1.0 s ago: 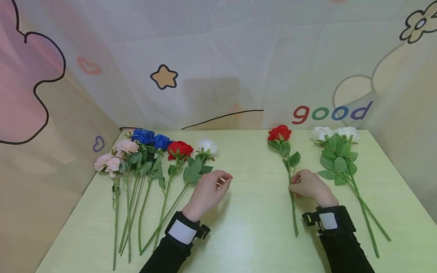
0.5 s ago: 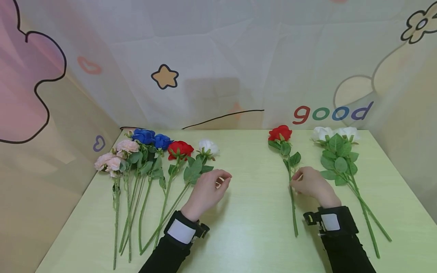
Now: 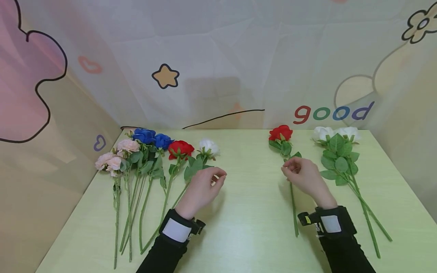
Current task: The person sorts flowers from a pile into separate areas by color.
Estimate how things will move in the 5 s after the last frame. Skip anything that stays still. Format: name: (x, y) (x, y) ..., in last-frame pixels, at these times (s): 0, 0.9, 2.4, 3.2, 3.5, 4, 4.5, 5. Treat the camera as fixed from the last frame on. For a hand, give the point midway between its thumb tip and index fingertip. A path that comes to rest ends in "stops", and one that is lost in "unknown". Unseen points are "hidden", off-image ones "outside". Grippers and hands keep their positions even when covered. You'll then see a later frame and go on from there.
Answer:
white rose: (195, 170) (195, 170) (195, 170) (195, 174) (199, 173) (208, 169) (216, 164) (216, 160)
left hand: (229, 174) (202, 174) (193, 188) (193, 189) (195, 188) (201, 185) (211, 182) (216, 178)
right hand: (282, 166) (255, 167) (242, 177) (243, 176) (243, 176) (242, 176) (236, 180) (227, 186)

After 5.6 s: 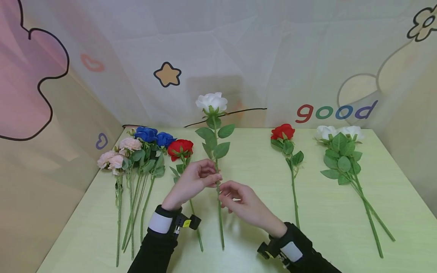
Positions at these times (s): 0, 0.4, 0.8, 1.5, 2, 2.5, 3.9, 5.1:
white rose: (216, 153) (218, 155) (222, 156) (237, 153) (254, 149) (270, 147) (288, 158) (277, 166)
left hand: (223, 172) (225, 172) (228, 172) (228, 167) (226, 167) (226, 168) (247, 169) (242, 166)
right hand: (221, 191) (221, 195) (225, 194) (238, 185) (254, 178) (268, 173) (289, 179) (287, 188)

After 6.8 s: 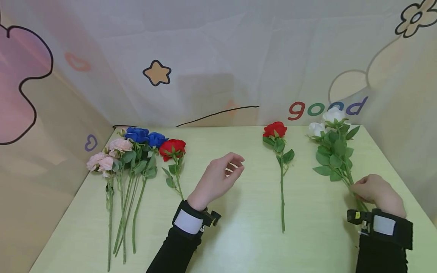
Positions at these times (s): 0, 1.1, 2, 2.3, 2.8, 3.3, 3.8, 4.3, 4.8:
left hand: (245, 164) (243, 162) (242, 162) (242, 162) (240, 161) (237, 161) (229, 164) (206, 177) (188, 193)
right hand: (348, 187) (351, 187) (347, 187) (346, 187) (341, 169) (312, 157) (280, 158) (254, 161) (233, 174)

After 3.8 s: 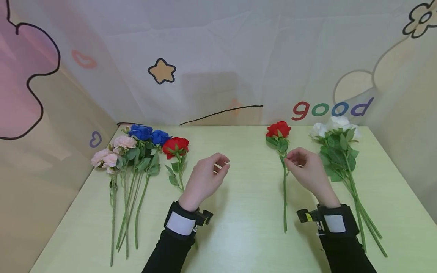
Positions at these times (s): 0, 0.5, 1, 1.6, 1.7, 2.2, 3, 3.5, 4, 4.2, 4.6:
red rose: (182, 183) (182, 183) (182, 183) (182, 183) (181, 186) (184, 184) (186, 182) (201, 168) (223, 151) (225, 147) (225, 146)
left hand: (232, 163) (209, 175) (191, 191) (191, 198) (191, 198) (189, 194) (195, 191) (209, 178) (232, 167) (234, 167) (236, 166)
right hand: (283, 158) (257, 160) (235, 173) (231, 178) (231, 178) (231, 179) (232, 179) (244, 170) (251, 165) (249, 168) (241, 178)

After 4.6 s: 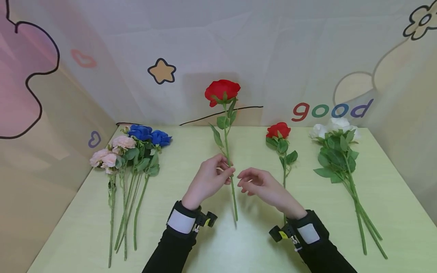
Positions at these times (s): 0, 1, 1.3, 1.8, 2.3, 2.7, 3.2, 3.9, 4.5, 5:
red rose: (227, 146) (232, 152) (237, 154) (260, 152) (273, 163) (276, 167) (272, 169) (274, 170) (275, 170) (270, 170)
right hand: (241, 178) (238, 195) (243, 195) (263, 188) (276, 191) (281, 195) (281, 195) (284, 196) (288, 193) (286, 188)

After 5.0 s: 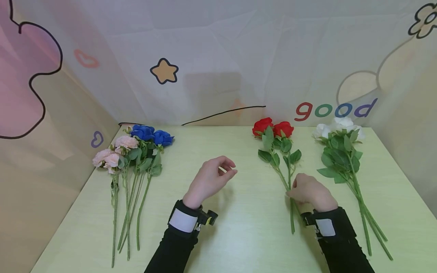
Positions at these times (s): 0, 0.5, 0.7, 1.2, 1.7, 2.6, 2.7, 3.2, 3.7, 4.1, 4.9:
pink flower stem: (126, 184) (126, 184) (126, 184) (126, 184) (126, 184) (126, 184) (126, 184) (125, 182) (125, 179) (124, 174) (139, 167)
left hand: (237, 168) (232, 164) (230, 164) (217, 163) (181, 169) (137, 189) (138, 191) (139, 191) (141, 186) (141, 183) (154, 178)
right hand: (290, 188) (277, 174) (269, 173) (247, 170) (218, 167) (180, 177) (177, 179) (173, 181) (172, 181) (178, 178) (194, 173)

